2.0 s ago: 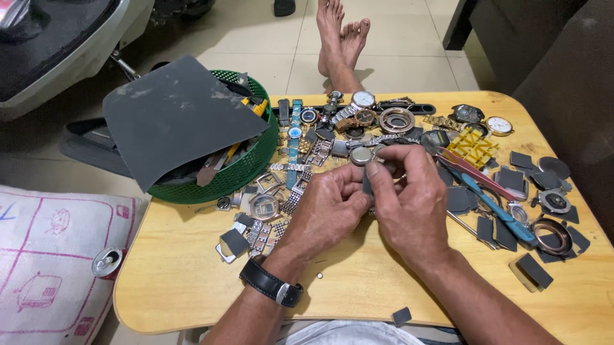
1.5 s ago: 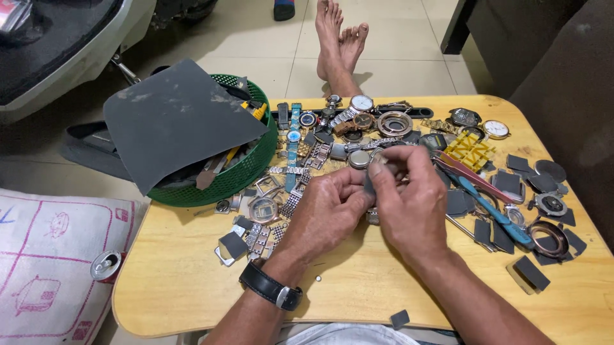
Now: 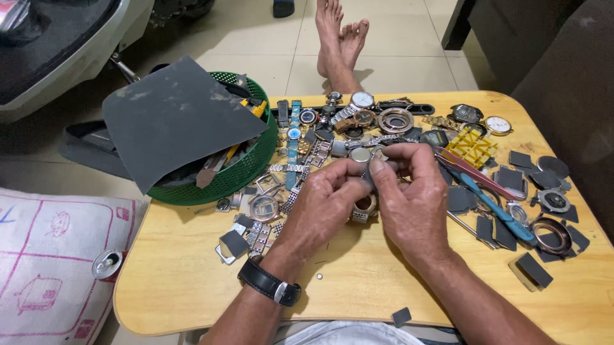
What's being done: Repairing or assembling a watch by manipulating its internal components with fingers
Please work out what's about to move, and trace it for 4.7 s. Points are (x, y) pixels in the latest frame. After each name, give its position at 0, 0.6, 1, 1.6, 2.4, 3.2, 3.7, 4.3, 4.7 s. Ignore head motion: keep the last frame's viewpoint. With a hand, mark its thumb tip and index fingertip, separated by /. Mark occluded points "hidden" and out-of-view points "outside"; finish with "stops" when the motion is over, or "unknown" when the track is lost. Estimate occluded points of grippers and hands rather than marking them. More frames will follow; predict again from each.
watch case with metal link band: (364, 204) (363, 206) (367, 201) (371, 195) (365, 191) (366, 188) (365, 195) (365, 167) (365, 195)
small dark sandpaper piece: (369, 176) (372, 179) (375, 179) (376, 181) (371, 180) (372, 183) (373, 181) (365, 191) (371, 181)
left hand: (365, 185)/(376, 174) (365, 185)/(373, 181) (363, 186)/(374, 187) (364, 186)/(379, 189) (369, 196)/(378, 202) (366, 186)/(380, 191) (360, 180)/(374, 196) (358, 175)/(372, 186) (360, 183)/(380, 178)

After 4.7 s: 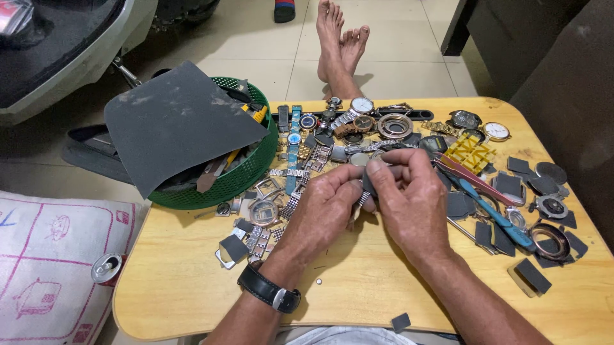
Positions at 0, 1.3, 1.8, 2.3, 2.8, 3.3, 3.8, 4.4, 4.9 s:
left hand: (357, 187)/(377, 181) (351, 186)/(361, 191) (353, 186)/(364, 190) (364, 199)/(371, 203) (354, 193)/(359, 201) (358, 189)/(361, 198) (349, 189)/(360, 196) (359, 193)/(367, 200) (356, 191)/(367, 199)
right hand: (375, 164)/(385, 160) (367, 175)/(366, 166) (372, 165)/(375, 158) (372, 172)/(380, 157) (365, 178)/(356, 172) (368, 171)/(370, 163) (365, 172)/(363, 166) (374, 166)/(375, 160) (371, 169)/(374, 161)

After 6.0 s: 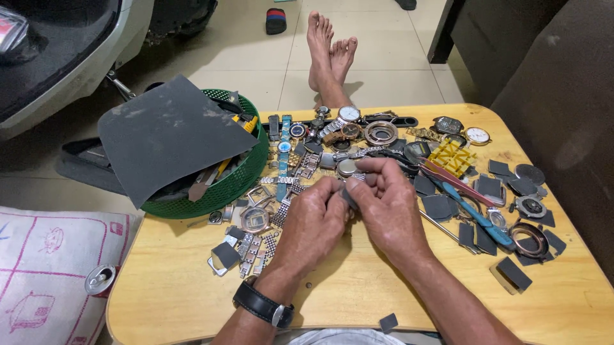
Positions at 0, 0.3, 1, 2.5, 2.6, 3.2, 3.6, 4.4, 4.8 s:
watch case with metal link band: (352, 190) (352, 190) (346, 200) (340, 196) (340, 196) (338, 202) (337, 205) (341, 206) (343, 205)
left hand: (343, 198)/(354, 204) (346, 205)/(357, 205) (352, 208)/(359, 202) (347, 200)/(356, 197) (346, 197)/(356, 197) (355, 203)/(353, 200) (354, 206)/(357, 204) stops
right hand: (351, 183)/(357, 166) (353, 182)/(366, 162) (360, 175)/(367, 165) (352, 178)/(365, 164) (354, 178)/(367, 163) (358, 177)/(374, 161) (352, 179)/(367, 161) (355, 178)/(359, 167) (359, 174)/(362, 164)

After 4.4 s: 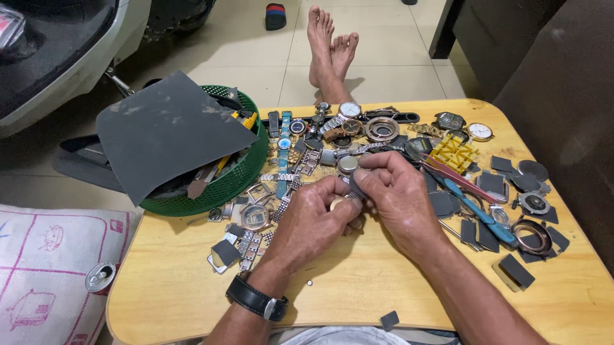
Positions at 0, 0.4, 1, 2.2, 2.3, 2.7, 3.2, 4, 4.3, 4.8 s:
watch case with metal link band: (341, 202) (343, 202) (340, 201) (349, 194) (347, 193) (349, 193) (348, 187) stops
left hand: (355, 207)/(360, 203) (357, 206)/(362, 204) (352, 203)/(357, 205) (353, 199)/(359, 205) (346, 194)/(356, 198) (354, 198)/(361, 206) (352, 192)/(356, 198) (345, 193)/(360, 204) stops
right hand: (355, 174)/(359, 163) (359, 170)/(362, 160) (353, 175)/(355, 163) (359, 169)/(359, 158) (350, 177)/(354, 158) (359, 168)/(363, 158) (358, 168)/(358, 158) (348, 171)/(353, 161) (349, 173)/(347, 169) (351, 171)/(356, 165)

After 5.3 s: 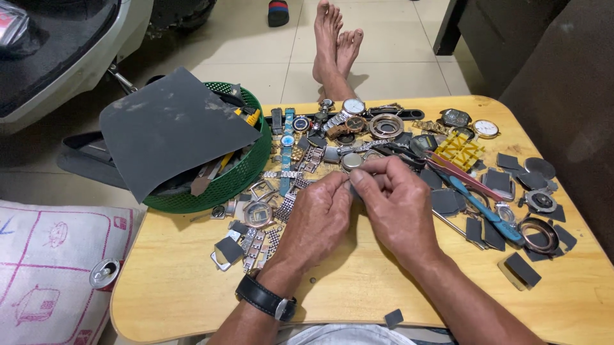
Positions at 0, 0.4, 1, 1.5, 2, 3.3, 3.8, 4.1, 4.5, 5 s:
small dark sandpaper piece: (354, 189) (355, 191) (362, 195) (361, 194) (356, 199) (366, 190) (359, 194) (359, 195) (367, 190) (362, 193)
left hand: (341, 187)/(360, 196) (346, 187)/(360, 199) (350, 191)/(360, 207) (350, 196)/(359, 208) (352, 194)/(366, 206) (352, 190)/(367, 197) (347, 187)/(362, 193) (346, 184)/(363, 193) (348, 187)/(362, 195) (350, 188)/(366, 197)
right hand: (355, 174)/(357, 170) (353, 175)/(356, 171) (361, 180)/(361, 170) (363, 180)/(363, 168) (359, 187)/(360, 176) (371, 176)/(374, 170) (364, 177)/(364, 172) (365, 179)/(365, 172) (372, 177)/(369, 177) (371, 178)/(371, 170)

